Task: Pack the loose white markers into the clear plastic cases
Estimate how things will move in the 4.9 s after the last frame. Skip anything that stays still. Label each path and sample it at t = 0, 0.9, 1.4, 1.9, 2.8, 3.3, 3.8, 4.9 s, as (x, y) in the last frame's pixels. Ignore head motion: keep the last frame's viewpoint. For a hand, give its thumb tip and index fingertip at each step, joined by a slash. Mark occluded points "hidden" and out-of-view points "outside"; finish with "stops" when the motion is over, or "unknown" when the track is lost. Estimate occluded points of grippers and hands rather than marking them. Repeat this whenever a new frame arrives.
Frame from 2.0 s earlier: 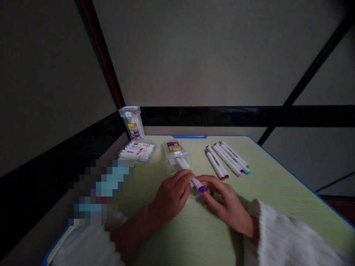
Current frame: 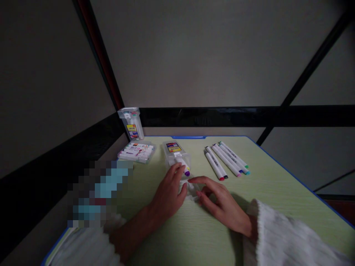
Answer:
white marker with red cap: (213, 165) (213, 165) (213, 165) (213, 165) (213, 165) (211, 165) (208, 166) (207, 171)
right hand: (198, 193)/(190, 185) (199, 193)/(190, 188) (200, 193)/(191, 192) (202, 191)/(194, 192) (217, 181)/(206, 169) (218, 181)/(205, 172) (215, 180)/(206, 173) (215, 181)/(208, 180)

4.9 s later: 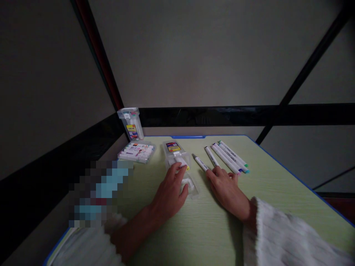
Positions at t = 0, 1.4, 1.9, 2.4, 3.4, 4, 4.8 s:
white marker with red cap: (206, 170) (200, 163) (194, 170) (196, 182) (196, 185) stops
left hand: (185, 184)/(190, 167) (186, 184)/(192, 169) (192, 191)/(201, 174) (191, 191)/(203, 177) (191, 192)/(203, 181) stops
right hand: (215, 180)/(208, 179) (208, 181)/(202, 182) (205, 189)/(199, 192) (206, 200)/(198, 201) (210, 206)/(196, 206) (210, 214)/(192, 203) (208, 214)/(193, 203)

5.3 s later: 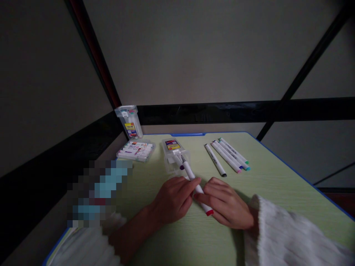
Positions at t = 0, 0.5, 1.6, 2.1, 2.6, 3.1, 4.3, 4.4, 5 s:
white marker with red cap: (197, 186) (196, 186) (197, 185) (196, 185) (195, 184) (196, 181) (185, 173) (184, 172) (179, 165)
left hand: (191, 191)/(202, 181) (190, 191)/(202, 181) (191, 192)/(203, 182) (193, 193)/(203, 182) (191, 190)/(202, 181) (190, 188)/(201, 179) (187, 182)/(193, 174) (186, 182)/(192, 173) (184, 182)/(189, 169)
right hand: (207, 211)/(193, 202) (205, 206)/(192, 201) (204, 206)/(193, 202) (204, 203)/(193, 200) (204, 204)/(193, 196) (205, 201)/(194, 194) (202, 194)/(196, 193) (202, 194)/(195, 191) (199, 194)/(186, 177)

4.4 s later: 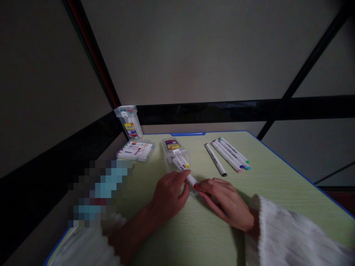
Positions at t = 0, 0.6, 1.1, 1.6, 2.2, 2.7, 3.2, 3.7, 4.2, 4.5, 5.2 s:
white marker with red cap: (184, 172) (179, 165) (178, 162) (177, 161) (172, 160) stops
left hand: (186, 182)/(191, 173) (184, 182)/(189, 168) (182, 182)/(187, 167) (181, 180)/(185, 165) (180, 179)/(184, 166) (182, 181)/(188, 171) (185, 182)/(190, 180) (185, 183)/(190, 180) (186, 184)/(191, 181) stops
right hand: (202, 194)/(194, 191) (199, 194)/(186, 177) (198, 196)/(185, 183) (199, 196)/(185, 184) (199, 194)/(186, 184) (200, 194)/(188, 187) (208, 183)/(199, 178) (218, 167)/(212, 163) (215, 169)/(212, 165) (215, 169)/(211, 169) (217, 173)/(211, 169)

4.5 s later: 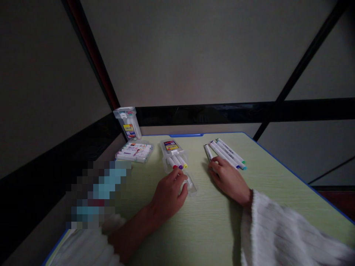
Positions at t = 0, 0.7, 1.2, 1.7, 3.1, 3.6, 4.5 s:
white marker with black cap: (211, 158) (212, 160) (212, 162) (208, 164) (211, 159) (213, 167) (212, 178)
left hand: (184, 184)/(189, 182) (185, 184)/(190, 183) (185, 184)/(190, 183) (185, 184)/(189, 183) (189, 189)/(195, 190) (196, 197)/(202, 188) (196, 190)/(196, 188)
right hand: (212, 170)/(209, 170) (215, 174)/(208, 169) (215, 177)/(208, 169) (215, 178)/(207, 170) (211, 172)/(204, 168) (209, 168)/(202, 165) (198, 181)/(202, 180)

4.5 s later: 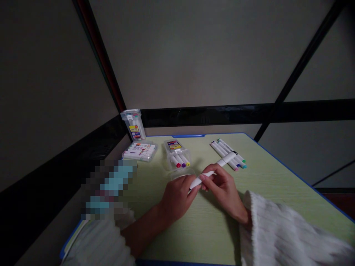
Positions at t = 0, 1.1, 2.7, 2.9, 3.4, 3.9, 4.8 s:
white marker with black cap: (211, 172) (213, 176) (205, 199) (202, 194) (203, 195) (201, 201) (197, 197)
left hand: (198, 185)/(198, 184) (200, 187)/(199, 188) (206, 219)/(206, 214) (209, 218)/(210, 213) (209, 218)/(213, 215) (204, 217)/(207, 224) (211, 221)/(215, 214)
right hand: (200, 177)/(203, 176) (198, 183)/(203, 186) (207, 211)/(194, 190) (206, 202)/(197, 194) (203, 200)/(201, 203) (199, 198)/(196, 205) (194, 190)/(185, 179)

